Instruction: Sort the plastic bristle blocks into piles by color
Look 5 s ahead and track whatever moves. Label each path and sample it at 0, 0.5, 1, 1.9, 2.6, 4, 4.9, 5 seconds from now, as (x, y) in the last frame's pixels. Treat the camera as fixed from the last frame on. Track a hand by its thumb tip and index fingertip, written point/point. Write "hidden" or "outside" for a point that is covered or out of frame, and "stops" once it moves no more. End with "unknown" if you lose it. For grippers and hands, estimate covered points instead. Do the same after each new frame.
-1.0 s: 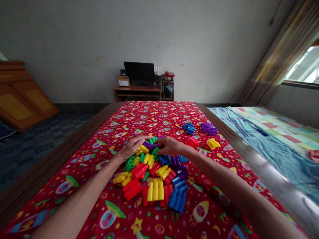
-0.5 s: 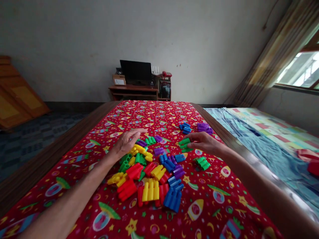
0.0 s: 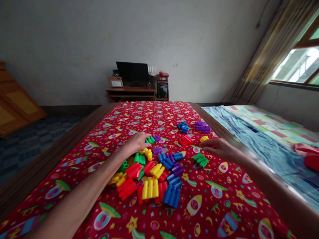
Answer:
green three-prong block: (150, 140) (194, 162) (198, 165) stops
purple block: (157, 138) (157, 138) (160, 138) (171, 146) (179, 130) hidden hidden hidden
purple block: (141, 144) (141, 144) (149, 142) (161, 139) (160, 145) hidden (161, 141) (161, 141)
left hand: (149, 143)/(151, 136) (191, 165)/(198, 155) (160, 142)/(161, 137) (161, 144)/(164, 140) (159, 152)/(161, 145) (159, 152)/(162, 146) (156, 144)/(159, 142) (157, 143)/(159, 142)
right hand: (202, 150)/(199, 150) (196, 109)/(191, 111) (197, 112)/(192, 113) (199, 112)/(194, 113) (182, 132)/(175, 128) (169, 148)/(164, 146) (207, 122)/(203, 121) (207, 120)/(204, 120)

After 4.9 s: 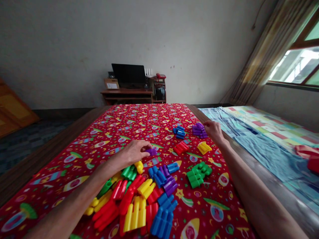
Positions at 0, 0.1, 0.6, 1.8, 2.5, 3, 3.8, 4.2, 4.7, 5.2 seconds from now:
purple block: (152, 151) (152, 152) (163, 143) hidden hidden hidden hidden hidden hidden hidden
purple block: (164, 171) (164, 171) (164, 171) (164, 171) (162, 174) (166, 150) (188, 123) (201, 124) (200, 126) hidden
blue block: (173, 168) (173, 168) (173, 168) (173, 168) (173, 168) (173, 168) (173, 168) (173, 168) (173, 168) (168, 164)
blue block: (159, 178) (159, 178) (159, 178) (159, 178) (159, 178) (159, 178) (158, 164) (162, 171) (161, 170) (157, 163)
left hand: (148, 153)/(152, 151) (149, 153)/(152, 150) (161, 148)/(161, 142) (134, 158)/(140, 149) (150, 167)/(156, 163) (151, 162)/(155, 162) (156, 168)/(158, 162) (159, 174)/(162, 170) (157, 173)/(159, 168) (154, 165)/(154, 163)
right hand: (206, 126)/(201, 125) (206, 124)/(201, 124) (168, 141)/(166, 143) (170, 149)/(169, 153) (165, 179)/(155, 176) (170, 151)/(166, 152) (193, 123)/(190, 123) (205, 124)/(204, 125) (203, 126)/(201, 128) (171, 163)/(168, 162)

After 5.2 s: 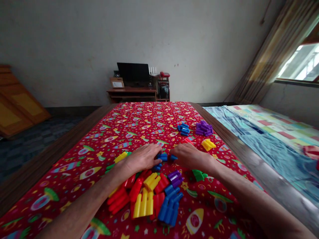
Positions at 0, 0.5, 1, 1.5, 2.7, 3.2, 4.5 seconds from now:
blue block: (173, 157) (176, 130) hidden hidden hidden hidden hidden
blue block: (162, 157) (162, 154) (165, 142) (179, 130) hidden hidden hidden
blue block: (157, 168) (157, 168) (157, 168) (158, 160) (183, 127) hidden hidden
green block: hidden hidden hidden (151, 146) (151, 148) (158, 139) hidden
left hand: (160, 160)/(159, 157) (161, 156)/(161, 152) (160, 148)/(160, 144) (156, 164)/(158, 159) (149, 149)/(151, 146) (161, 139)/(154, 137) (147, 156)/(148, 148)
right hand: (176, 157)/(173, 156) (178, 130)/(177, 130) (168, 138)/(165, 139) (181, 129)/(180, 131) (186, 122)/(187, 128) (163, 139)/(160, 142) (174, 142)/(173, 145)

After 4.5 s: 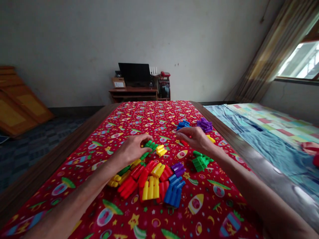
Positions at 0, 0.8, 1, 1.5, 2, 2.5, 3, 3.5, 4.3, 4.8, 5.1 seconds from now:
green block: (151, 145) (212, 161) stops
green block: hidden (144, 154) (146, 152) (162, 143) (199, 150) hidden hidden hidden hidden hidden hidden
green block: hidden hidden hidden hidden (136, 151) (154, 140) (196, 153) (198, 152) hidden hidden hidden
red block: hidden (166, 172) (166, 172) (166, 172) (166, 172) (166, 172) (166, 172) (166, 172) (168, 169) (187, 142) hidden
red block: hidden (151, 167) (151, 167) (151, 167) (151, 167) (151, 167) (151, 167) (151, 167) (149, 163) (155, 149) (160, 146)
left hand: (151, 149)/(153, 142) (141, 154)/(144, 145) (144, 153)/(150, 144) (164, 148)/(163, 137) (137, 151)/(138, 148) (159, 141)/(156, 133) (155, 141)/(157, 140) (149, 148)/(153, 144) (152, 158)/(155, 157) (157, 146)/(155, 143) (162, 144)/(160, 141)
right hand: (177, 135)/(176, 138) (209, 156)/(207, 158) (204, 146)/(202, 149) (167, 144)/(167, 145) (203, 151)/(203, 153) (181, 146)/(177, 143) (190, 150)/(193, 153) (194, 145)/(196, 150) (171, 165)/(166, 162) (190, 138)/(186, 139) (178, 140)/(176, 142)

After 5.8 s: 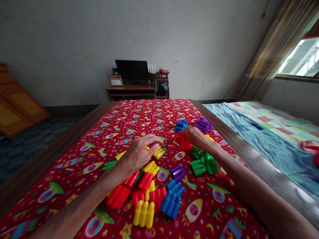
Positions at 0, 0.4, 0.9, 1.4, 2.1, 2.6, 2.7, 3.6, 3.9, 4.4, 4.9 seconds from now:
red block: (132, 179) (132, 179) (130, 179) (140, 154) (190, 131) (193, 138) hidden hidden hidden hidden hidden
red block: (146, 181) (146, 181) (146, 181) (146, 181) (152, 177) (157, 168) (158, 165) (184, 141) (185, 142) hidden hidden
left hand: (158, 144)/(163, 145) (151, 153)/(155, 147) (134, 175)/(137, 165) (148, 154)/(146, 143) (152, 180)/(159, 164) unknown
right hand: (181, 136)/(178, 138) (184, 128)/(183, 133) (181, 131)/(180, 135) (168, 150)/(162, 148) (192, 130)/(191, 134) (193, 130)/(195, 136) (184, 134)/(186, 140) (184, 131)/(185, 132) (194, 146)/(202, 148) (199, 144)/(199, 145) (211, 176)/(206, 177)

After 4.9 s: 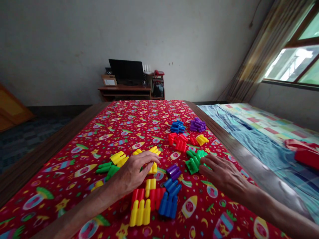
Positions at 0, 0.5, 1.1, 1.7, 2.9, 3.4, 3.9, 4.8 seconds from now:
left hand: (152, 162)/(159, 165) (152, 165)/(158, 168) (151, 166)/(159, 169) (153, 166)/(159, 169) (139, 156)/(142, 149) (139, 158)/(143, 153) stops
right hand: (205, 173)/(200, 175) (188, 172)/(185, 158) (193, 160)/(189, 152) (190, 141)/(188, 135) (183, 124)/(181, 127) (180, 129)/(174, 122) unknown

